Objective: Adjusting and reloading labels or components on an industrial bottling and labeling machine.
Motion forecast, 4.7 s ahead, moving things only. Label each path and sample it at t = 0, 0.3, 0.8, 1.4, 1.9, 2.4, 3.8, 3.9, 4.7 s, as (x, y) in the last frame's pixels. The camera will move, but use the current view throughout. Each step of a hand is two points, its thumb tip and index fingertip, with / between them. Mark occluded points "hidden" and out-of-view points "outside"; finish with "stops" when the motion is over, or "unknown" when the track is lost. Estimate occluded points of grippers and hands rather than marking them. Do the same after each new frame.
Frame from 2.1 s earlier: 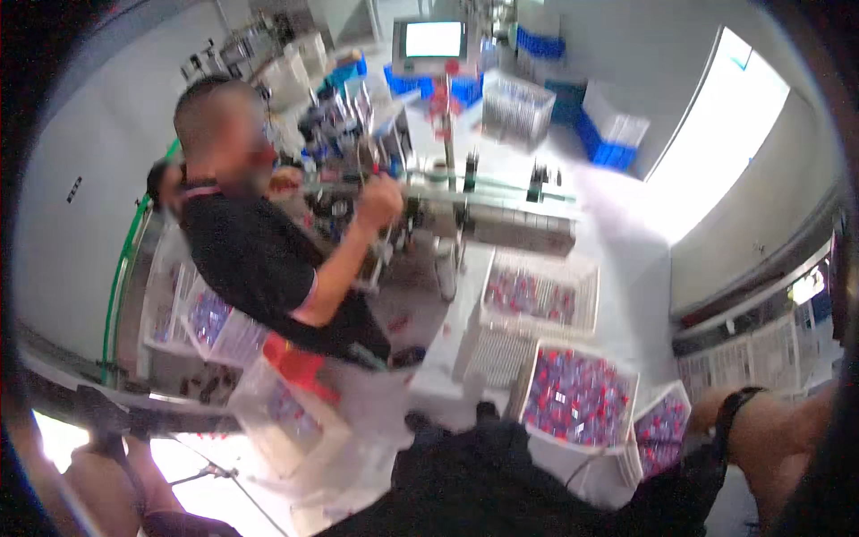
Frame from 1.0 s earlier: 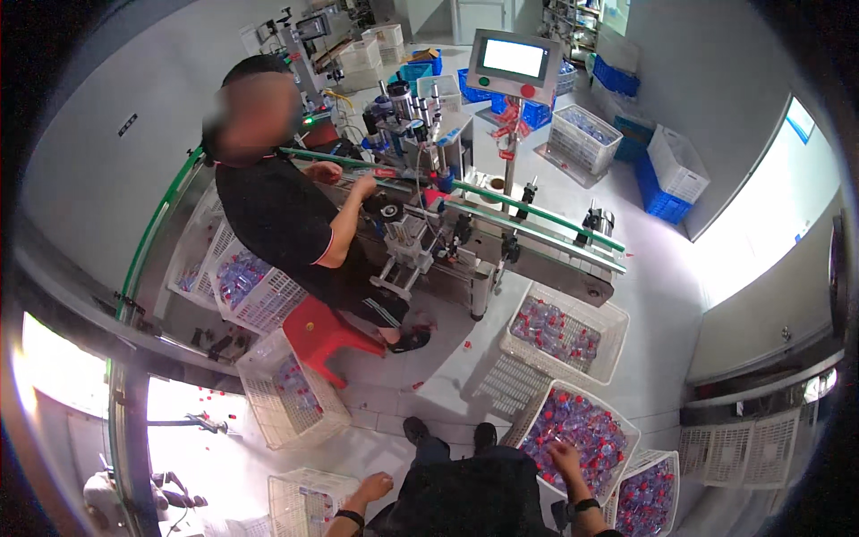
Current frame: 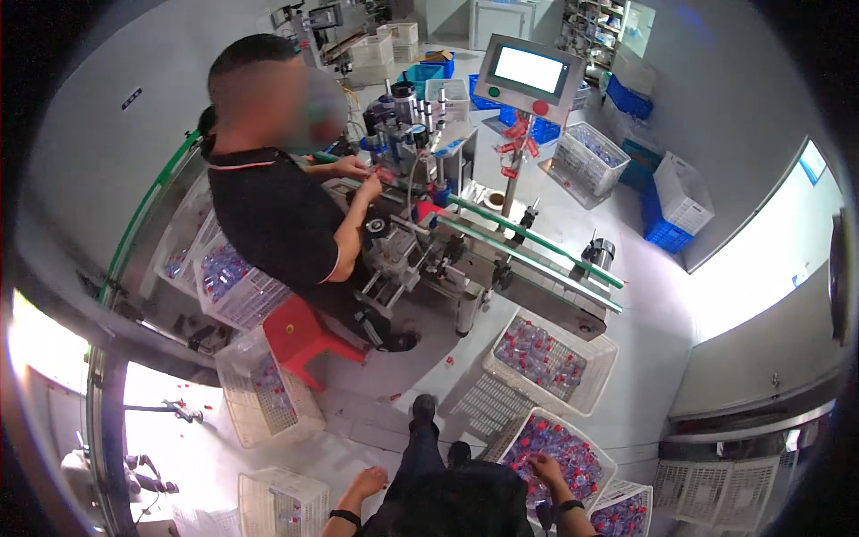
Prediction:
left hand: (386, 479)/(386, 478) (388, 414)/(387, 408) (472, 299)/(475, 283) (500, 279)/(500, 275) (509, 281)/(510, 278) stops
right hand: (530, 461)/(531, 459) (521, 396)/(526, 388) (556, 306)/(569, 273) (553, 313)/(556, 288) (566, 312)/(561, 293) (569, 306)/(567, 284) stops

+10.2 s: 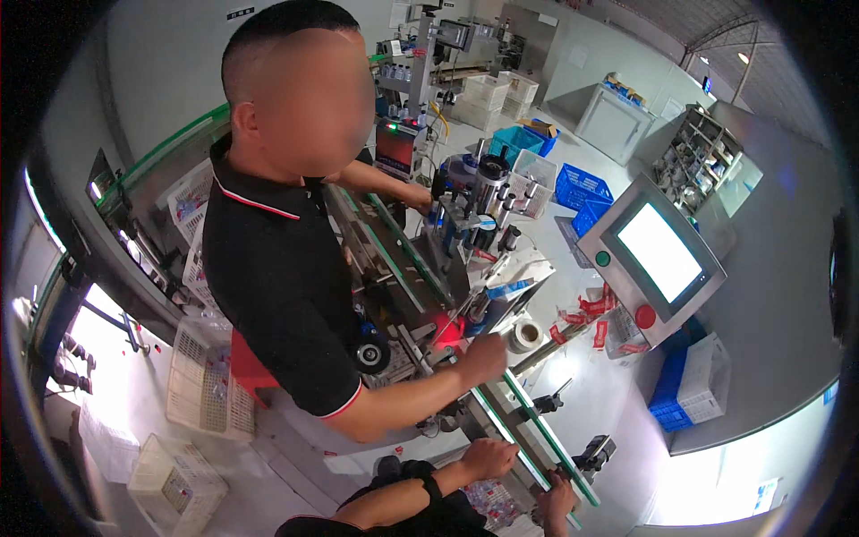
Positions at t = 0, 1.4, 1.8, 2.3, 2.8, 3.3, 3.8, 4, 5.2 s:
left hand: (513, 456)/(508, 453) outside outside (616, 533)/(618, 525) (639, 488)/(635, 478) (637, 418)/(627, 410) (611, 321)/(601, 314) (604, 265)/(591, 263) (444, 210)/(446, 222)
right hand: (538, 491)/(552, 475) outside outside outside (669, 495)/(677, 484) (665, 394)/(666, 380) (622, 310)/(618, 299) (601, 249)/(594, 236) (447, 199)/(433, 208)

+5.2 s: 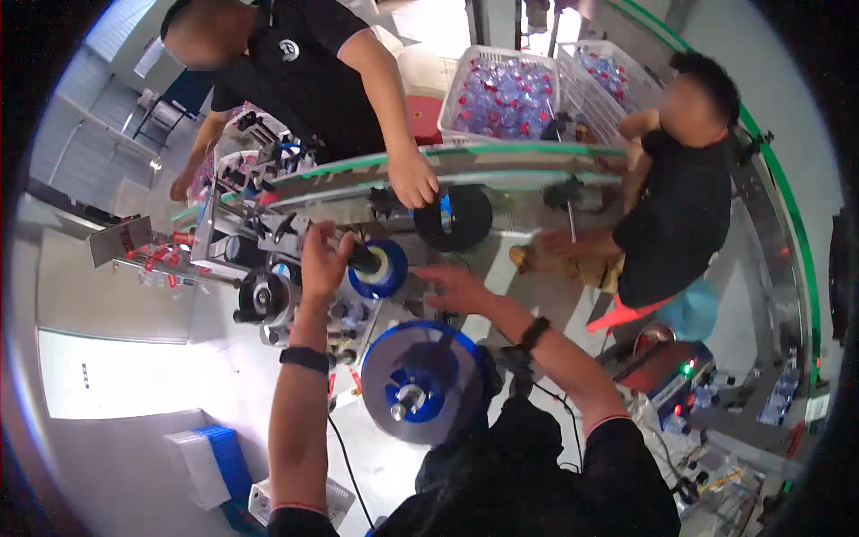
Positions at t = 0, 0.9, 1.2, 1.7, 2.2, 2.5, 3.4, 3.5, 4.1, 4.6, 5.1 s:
left hand: (355, 237)/(335, 225) (334, 239)/(342, 267) (334, 242)/(340, 273) (335, 243)/(341, 272) (334, 239)/(341, 267) (368, 240)/(339, 242) (374, 249)/(362, 247) (370, 252)/(363, 250) (362, 278)/(366, 272) (369, 285)/(366, 283) (344, 249)/(344, 259)
right hand: (430, 306)/(423, 272) (381, 293)/(366, 268) (384, 298)/(364, 262) (395, 307)/(368, 268) (393, 303)/(367, 264) (391, 299)/(369, 265) (371, 293)/(356, 265) (371, 297)/(360, 278) (371, 293)/(360, 279) (379, 303)/(363, 285) (388, 283)/(382, 250)

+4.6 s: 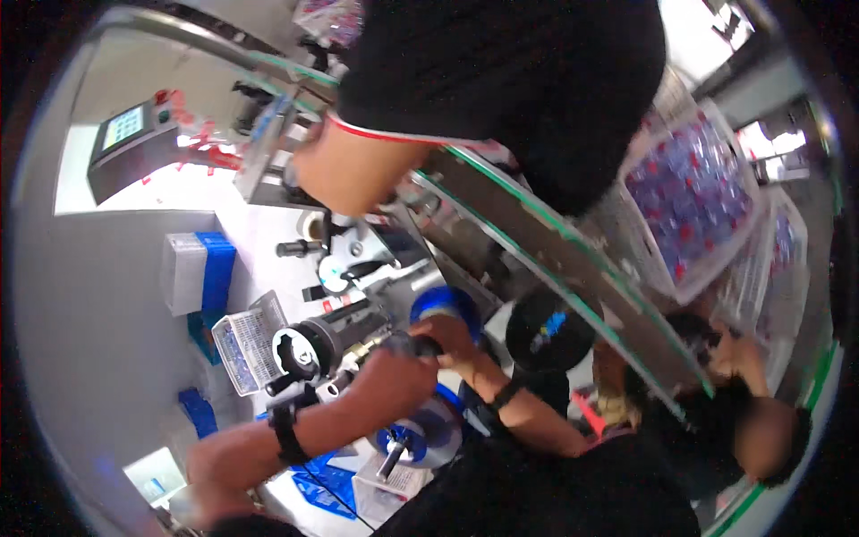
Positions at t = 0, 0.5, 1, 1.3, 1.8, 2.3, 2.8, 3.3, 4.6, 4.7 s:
U-shaped metal locking pin: hidden (402, 352) (402, 352) (402, 352) (417, 363) (426, 360) (390, 366) hidden (407, 361) (407, 361)
left hand: (415, 385)/(414, 376) (409, 377)/(403, 377) (466, 392)/(444, 361) (471, 361)/(435, 330) (480, 361)/(458, 335) (483, 356)/(459, 332) (450, 385)/(427, 355) (439, 369)/(434, 352) outside outside
right hand: (418, 363)/(414, 332) (438, 350)/(456, 305) (451, 353)/(455, 305) (427, 332)/(419, 307) (360, 152)/(358, 143) (438, 320)/(430, 304) (448, 331)/(437, 311) (436, 355)/(426, 334) (480, 400)/(497, 364) (483, 406)/(500, 369)

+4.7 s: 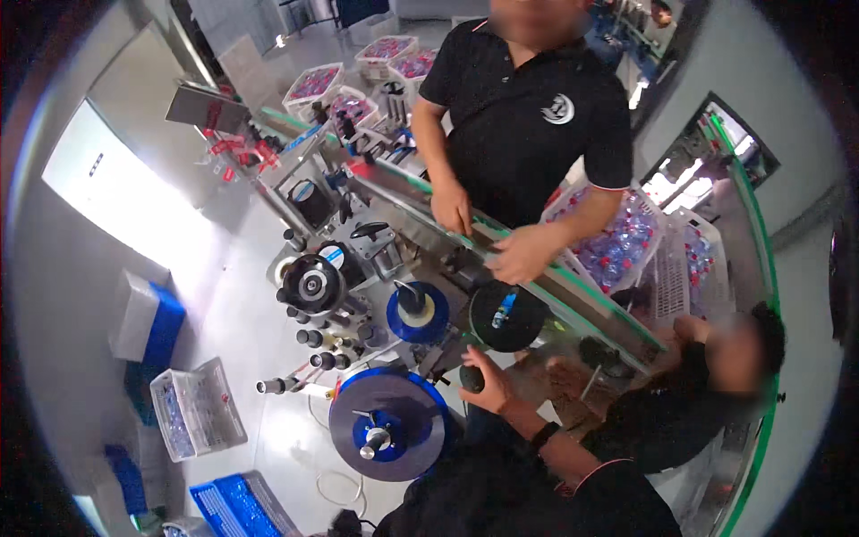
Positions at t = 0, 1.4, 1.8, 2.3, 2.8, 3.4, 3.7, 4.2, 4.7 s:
U-shaped metal locking pin: (401, 289) (401, 289) (401, 289) (401, 289) (403, 297) (399, 280) (380, 225) (377, 422) (394, 361)
right hand: (459, 392)/(470, 345) (458, 416)/(455, 380) (450, 393)/(448, 355) (399, 327)/(401, 289) (401, 341)/(392, 312) (401, 346)/(391, 317) (399, 338)/(396, 313) (396, 320)/(399, 303) (408, 319)/(408, 294)

